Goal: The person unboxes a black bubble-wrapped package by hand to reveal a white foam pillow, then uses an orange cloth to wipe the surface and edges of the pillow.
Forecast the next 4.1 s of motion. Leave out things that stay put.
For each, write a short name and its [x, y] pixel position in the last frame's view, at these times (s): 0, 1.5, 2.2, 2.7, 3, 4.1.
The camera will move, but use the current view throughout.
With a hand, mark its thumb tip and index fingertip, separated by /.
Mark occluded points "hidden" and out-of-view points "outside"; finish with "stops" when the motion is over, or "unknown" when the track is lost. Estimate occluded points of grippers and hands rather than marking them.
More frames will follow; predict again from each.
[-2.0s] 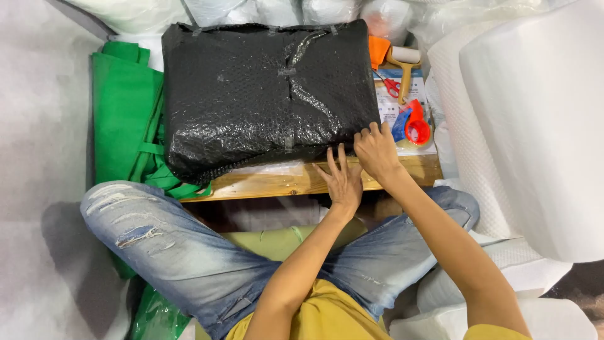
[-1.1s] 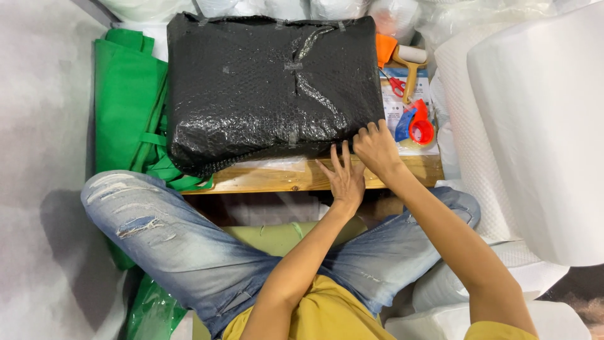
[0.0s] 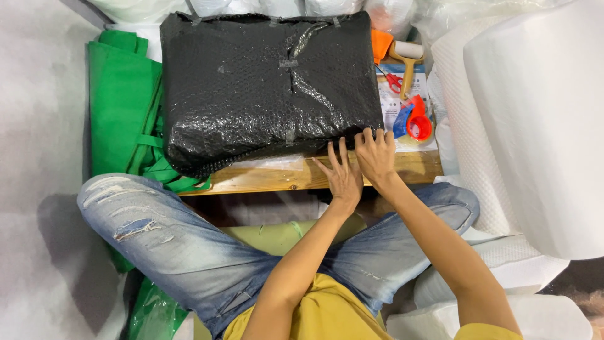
left hand: [356, 165]/[356, 154] [354, 169]/[368, 149] [350, 169]/[371, 145] [352, 175]/[368, 147] [353, 177]/[370, 152] [293, 209]/[296, 194]
right hand: [367, 139]/[363, 140] [366, 138]/[367, 133] [364, 131]/[373, 123] [362, 133]/[375, 123] [360, 139]/[376, 123] [415, 130]/[423, 125]

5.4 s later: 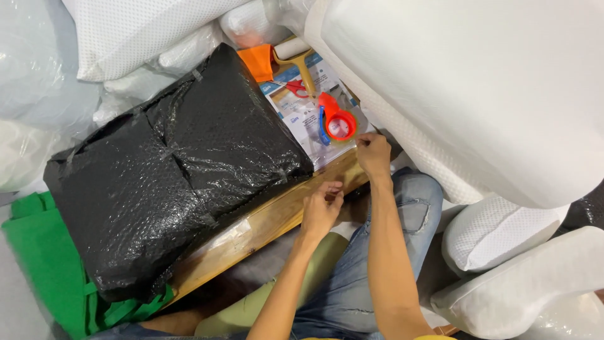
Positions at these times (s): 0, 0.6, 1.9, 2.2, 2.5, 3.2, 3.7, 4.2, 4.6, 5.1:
left hand: [341, 194]/[341, 186] [320, 145]/[322, 139] [308, 134]/[323, 131] [309, 135]/[323, 132] [307, 135]/[321, 133] [307, 136]/[321, 135] [304, 141]/[317, 139] [309, 138]/[314, 137] [304, 143]/[311, 137] [302, 144]/[312, 140]
right hand: [360, 141]/[356, 139] [359, 135]/[359, 130] [331, 142]/[327, 134] [330, 141]/[326, 134] [333, 141]/[330, 132] [330, 138]/[332, 136] [336, 146]/[330, 139] [329, 143]/[331, 143] [327, 145]/[327, 144] [326, 148]/[326, 146]

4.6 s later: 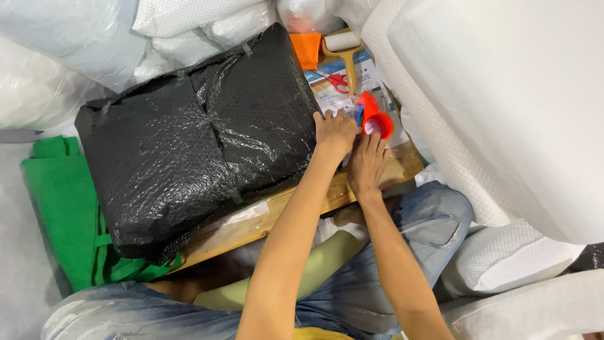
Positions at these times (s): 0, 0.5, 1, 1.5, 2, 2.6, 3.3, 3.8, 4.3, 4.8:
strip of clear tape: hidden hidden hidden hidden hidden hidden hidden [361, 158] [281, 219] [191, 252]
left hand: [341, 138]/[348, 132] [340, 137]/[350, 136] [344, 133]/[353, 134] [342, 133]/[352, 134] [339, 139]/[350, 134] [338, 139]/[352, 134] [338, 138]/[351, 134] [359, 145]/[350, 146] [269, 227]/[268, 219] [189, 259]/[189, 254]
right hand: [362, 143]/[362, 142] [360, 146]/[361, 144] [358, 145]/[356, 137] [357, 141]/[354, 141] [359, 144]/[356, 140] [355, 148]/[354, 143] [350, 156]/[352, 154] [373, 169]/[372, 172] [296, 214]/[293, 213] [189, 252]/[199, 237]

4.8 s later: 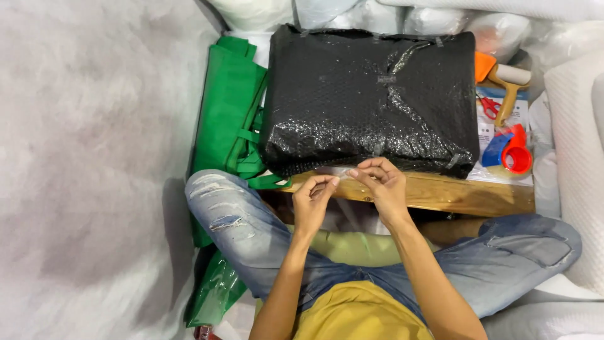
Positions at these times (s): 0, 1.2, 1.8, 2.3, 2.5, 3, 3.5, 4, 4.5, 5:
strip of clear tape: [343, 174] [315, 172] hidden hidden hidden hidden hidden [304, 166] hidden hidden
left hand: [336, 179]/[332, 176] [277, 168]/[279, 165] [282, 164]/[276, 158] [275, 162]/[272, 154] [276, 157]/[271, 155] [279, 157]/[273, 158] [280, 153]/[270, 157] stops
right hand: [348, 172]/[359, 165] [315, 171]/[322, 159] [304, 161]/[306, 160] [303, 161]/[304, 159] [303, 161]/[305, 159] [301, 160]/[306, 155] [299, 157]/[311, 153] [300, 169]/[298, 159] [294, 158]/[290, 152] [288, 155]/[285, 156]

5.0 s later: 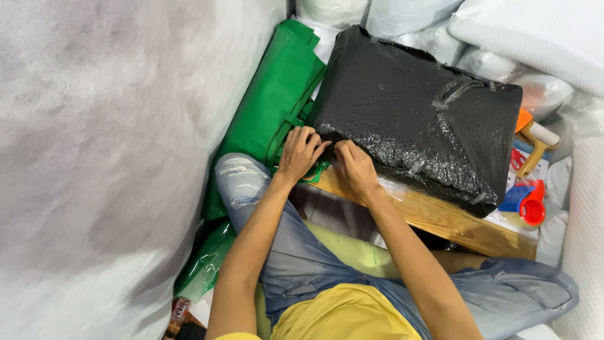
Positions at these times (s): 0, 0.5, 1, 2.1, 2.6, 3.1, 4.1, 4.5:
black bubble-wrapped package: [415, 122] [415, 122] [415, 122] [415, 122] [415, 122] [415, 122] [411, 126] [432, 109]
strip of clear tape: hidden hidden hidden hidden [338, 144] [356, 149] [356, 149] hidden
left hand: [329, 141]/[315, 147] [329, 141]/[315, 147] [328, 141]/[315, 147] [329, 141]/[315, 147] [329, 142]/[316, 147] [349, 142]/[321, 123] [354, 71]/[331, 85] [330, 77]/[335, 81]
right hand: [337, 149]/[334, 149] [337, 152]/[332, 148] [337, 147]/[337, 143] [337, 140]/[346, 135] [340, 141]/[353, 134] [362, 174]/[365, 173] [514, 137]/[509, 149] [555, 141]/[552, 142]

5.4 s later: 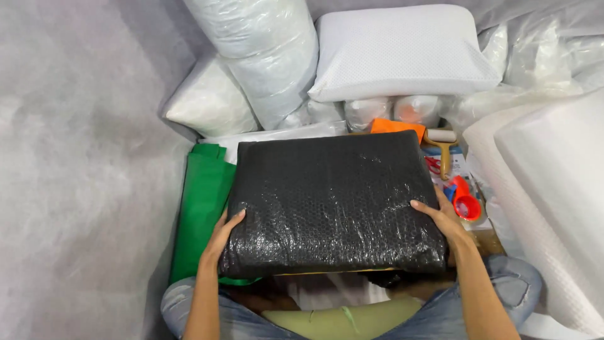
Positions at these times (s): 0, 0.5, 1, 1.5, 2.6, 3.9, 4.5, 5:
left hand: [253, 210]/[239, 199] [324, 234]/[319, 211] [303, 201]/[293, 183] [257, 171]/[235, 164] [336, 183]/[324, 159] [286, 219]/[266, 198] [223, 240]/[221, 233] [234, 227]/[228, 231]
right hand: [406, 203]/[424, 180] [330, 231]/[332, 209] [369, 194]/[383, 175] [411, 165]/[433, 155] [340, 181]/[349, 156] [381, 209]/[400, 191] [443, 231]/[456, 220] [430, 227]/[438, 225]

